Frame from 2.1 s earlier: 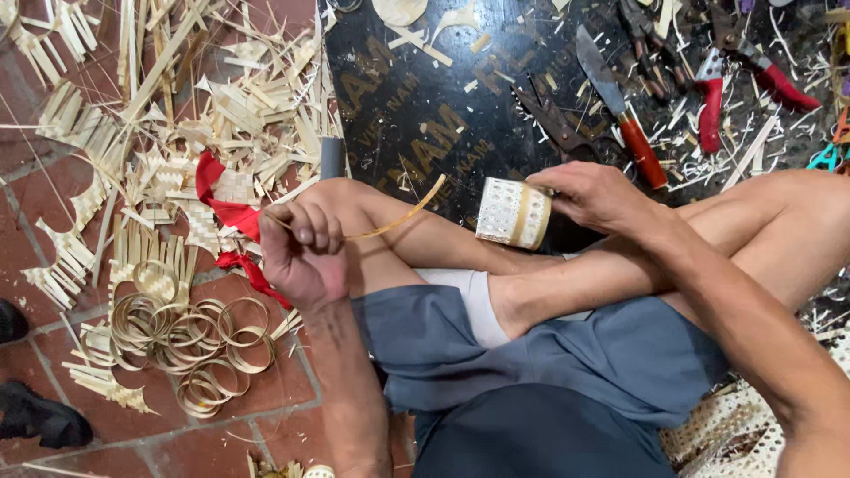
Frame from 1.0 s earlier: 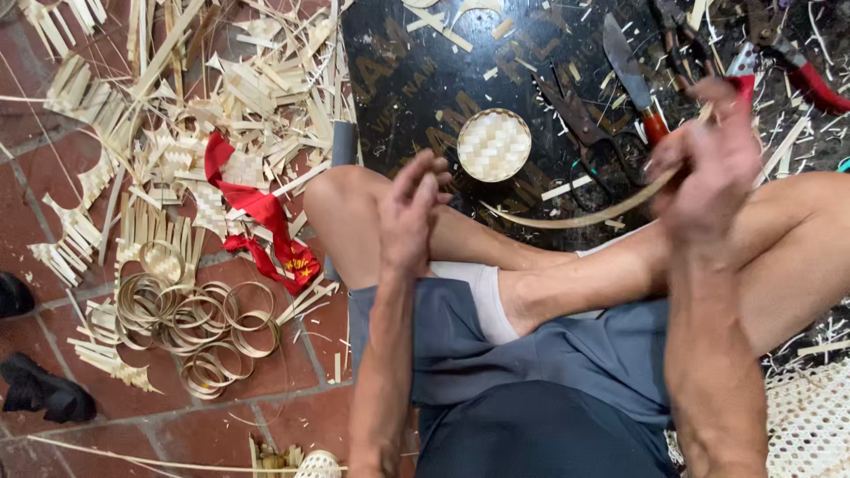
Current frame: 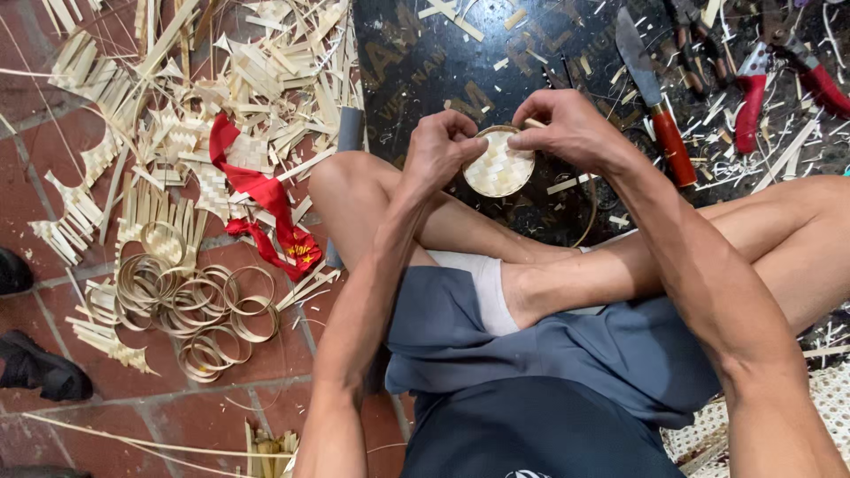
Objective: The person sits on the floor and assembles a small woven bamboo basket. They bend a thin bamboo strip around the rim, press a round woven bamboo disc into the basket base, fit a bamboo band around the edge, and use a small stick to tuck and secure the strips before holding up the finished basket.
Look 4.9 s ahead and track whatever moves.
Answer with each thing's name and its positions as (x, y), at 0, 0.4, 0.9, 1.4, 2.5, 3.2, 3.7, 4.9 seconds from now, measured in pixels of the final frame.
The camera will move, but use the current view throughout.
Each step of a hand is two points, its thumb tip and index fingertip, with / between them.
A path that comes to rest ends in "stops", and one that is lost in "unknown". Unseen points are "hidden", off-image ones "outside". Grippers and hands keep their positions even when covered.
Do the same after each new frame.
small round woven bamboo basket: (498, 162) (500, 152) (499, 150) (508, 151) (527, 159) (527, 159) (522, 157) (512, 151)
thin flexible bamboo strip: (592, 206) (586, 225) (587, 227) (800, 81) (569, 240) (550, 205) (523, 125) (514, 125)
left hand: (479, 142)/(470, 133) (478, 171)/(466, 145) (475, 167)/(465, 139) (476, 164)/(469, 134) (433, 210)/(455, 205) (500, 247)/(509, 236) (517, 205)/(522, 189) (490, 205)/(495, 190)
right hand: (517, 145)/(522, 131) (526, 160)/(534, 141) (524, 160)/(533, 143) (686, 128)/(687, 120) (687, 164)/(661, 178) (614, 231)/(605, 221) (552, 205)/(548, 189) (515, 186)/(518, 181)

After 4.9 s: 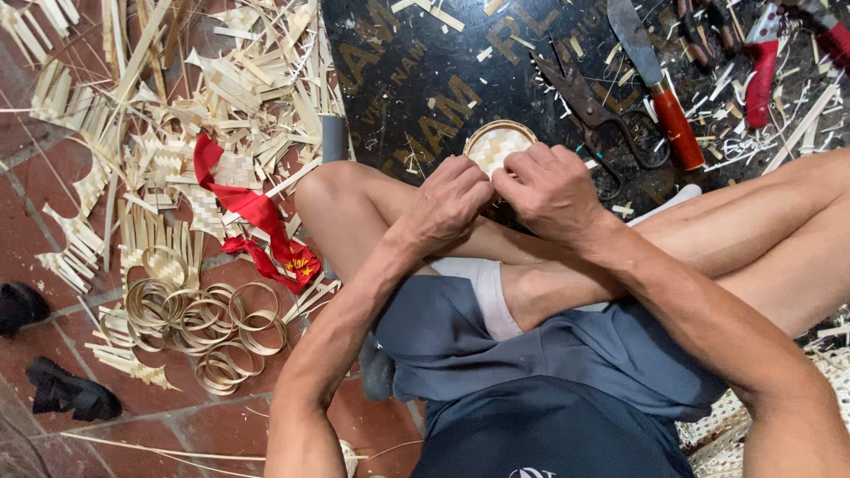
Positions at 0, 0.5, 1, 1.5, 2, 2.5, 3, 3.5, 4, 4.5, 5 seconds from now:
small round woven bamboo basket: (501, 151) (496, 152) (495, 159) (499, 177) (500, 179) (500, 177) (501, 178) (498, 181) (505, 176) (505, 171) (498, 164)
thin flexible bamboo strip: (501, 123) (496, 122) (495, 130) (499, 148) (500, 149) (500, 147) (500, 146) (490, 158) (506, 163) (503, 140) (496, 133)
left hand: (483, 209)/(486, 195) (480, 203)/(491, 187) (485, 214)/(491, 199) (489, 222)/(488, 212) (489, 224)/(492, 212) (489, 225)/(491, 216) (491, 223)/(495, 213) (493, 221)/(486, 221) (494, 243)/(503, 227) (499, 220)/(506, 202) (498, 208)/(502, 187)
right hand: (507, 188)/(510, 183) (521, 188)/(513, 183) (518, 203)/(521, 195) (519, 215)/(524, 210) (519, 224)/(511, 207) (526, 220)/(520, 207) (525, 217)/(519, 204) (542, 223)/(532, 212) (568, 238)/(545, 216) (537, 219)/(531, 201) (526, 209)/(531, 199)

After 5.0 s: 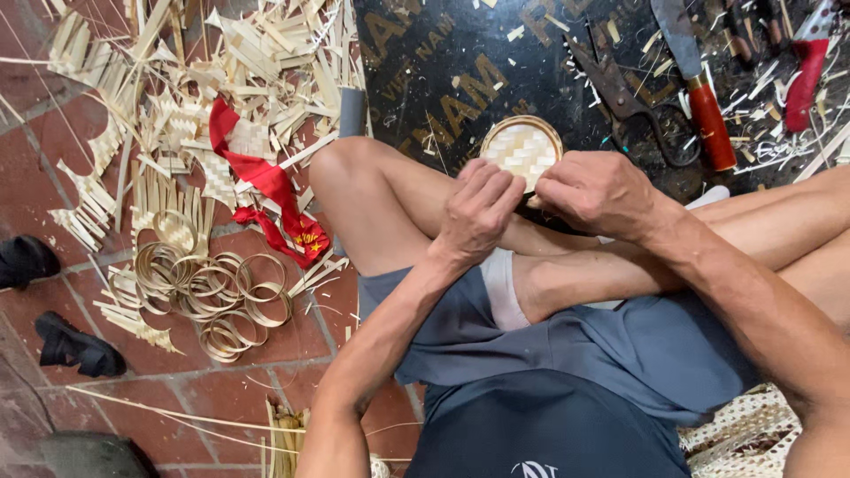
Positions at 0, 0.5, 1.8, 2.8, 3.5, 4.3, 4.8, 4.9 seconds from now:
left hand: (515, 198)/(522, 177) (502, 198)/(512, 181) (503, 201)/(506, 190) (501, 202)/(507, 190) (501, 199)/(508, 185) stops
right hand: (545, 202)/(551, 192) (530, 190)/(530, 182) (540, 196)/(543, 189) (540, 198)/(544, 192) (523, 188)/(535, 179) (541, 180)/(554, 162) stops

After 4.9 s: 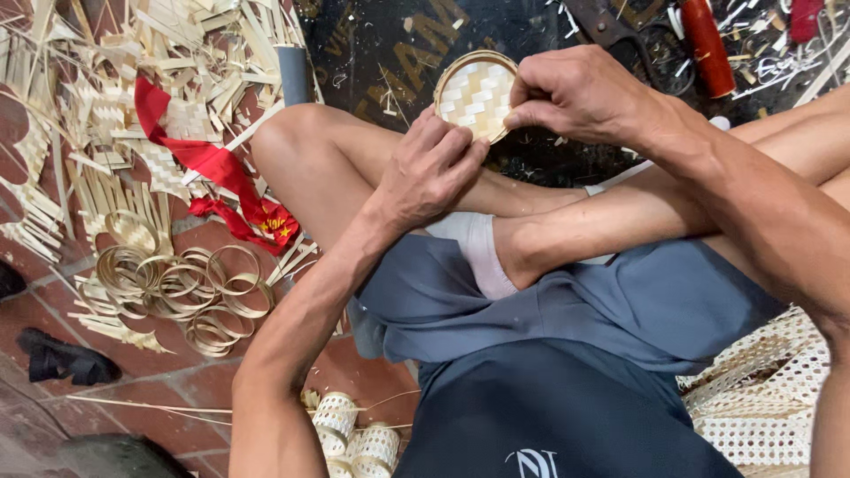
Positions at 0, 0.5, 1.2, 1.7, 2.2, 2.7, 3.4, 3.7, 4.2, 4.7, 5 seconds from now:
small round woven bamboo basket: (478, 97) (478, 94) (476, 90) (477, 95) (474, 92) (473, 94) (476, 95) (476, 95) (476, 87) (460, 86) (459, 76)
thin flexible bamboo strip: (477, 54) (476, 52) (474, 55) (476, 55) (471, 54) (472, 54) (478, 55) (478, 55) (474, 51) (457, 47) (456, 38)
left hand: (477, 160)/(484, 139) (479, 158)/(484, 138) (497, 141)/(499, 113) (484, 146)/(483, 96) (475, 147)/(472, 111) (474, 143)/(475, 115) (478, 145)/(478, 140) (479, 137)/(477, 131) (480, 139)/(481, 128) (472, 130)/(476, 127) (468, 122)/(473, 120)
right hand: (510, 121)/(521, 101) (509, 116)/(519, 98) (506, 119)/(520, 96) (509, 117)/(515, 98) (499, 130)/(520, 118) (496, 132)/(519, 117) (495, 132)/(520, 119) (496, 129)/(523, 120) (503, 122)/(519, 109) (509, 90)/(498, 69) (506, 85)/(493, 69)

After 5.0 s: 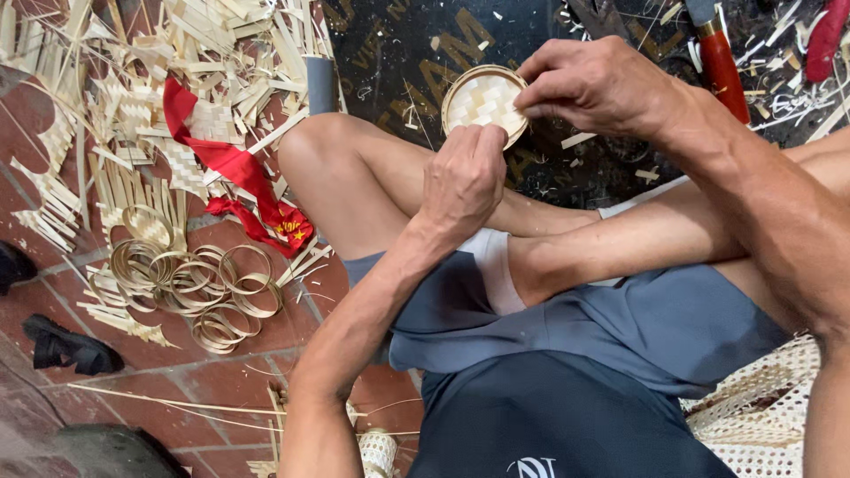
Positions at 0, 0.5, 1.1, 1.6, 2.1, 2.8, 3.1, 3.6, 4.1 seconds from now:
small round woven bamboo basket: (485, 105) (482, 100) (480, 90) (481, 95) (478, 95) (468, 96) (468, 92) (468, 91) (478, 96)
thin flexible bamboo strip: (485, 69) (478, 63) (473, 52) (477, 60) (477, 60) (469, 62) (470, 57) (469, 59) (475, 62)
left hand: (491, 148)/(496, 147) (489, 145)/(492, 140) (483, 136)/(487, 129) (494, 146)/(495, 134) (486, 141)/(486, 138) (485, 148)/(483, 139) (478, 132)/(473, 129) (477, 142)/(466, 136) (472, 155)/(476, 144)
right hand: (530, 115)/(519, 100) (526, 114)/(527, 98) (521, 112)/(525, 88) (523, 117)/(529, 96) (518, 115)/(521, 94) (507, 131)/(502, 121) (499, 122)/(496, 114) (499, 127)/(498, 116) (505, 138)/(514, 130)

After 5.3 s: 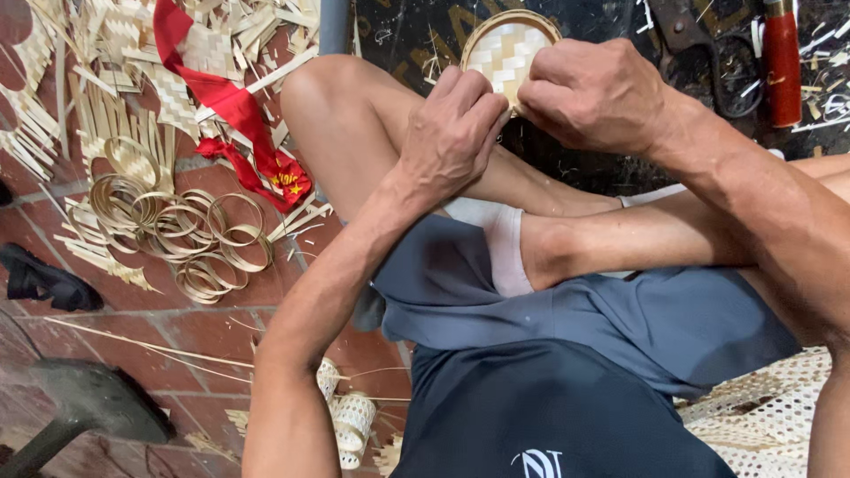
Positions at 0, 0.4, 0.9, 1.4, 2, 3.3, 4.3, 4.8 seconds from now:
small round woven bamboo basket: (509, 57) (509, 59) (517, 51) (514, 52) (513, 53) (516, 51) (517, 61) (535, 70)
thin flexible bamboo strip: (511, 15) (509, 19) (518, 15) (519, 11) (517, 12) (513, 9) (518, 12) (542, 18)
left hand: (502, 117)/(500, 109) (504, 110)/(495, 109) (505, 108)/(504, 100) (509, 92)/(501, 100) (507, 97)/(513, 72) (500, 100)/(506, 84) (506, 123)/(507, 109) (501, 89)/(492, 42)
right hand: (525, 104)/(538, 97) (522, 94)/(545, 94) (527, 95)/(549, 91) (530, 88)/(549, 89) (527, 91)/(550, 91) (527, 99)/(540, 92) (575, 80)/(573, 62) (569, 84)/(582, 51)

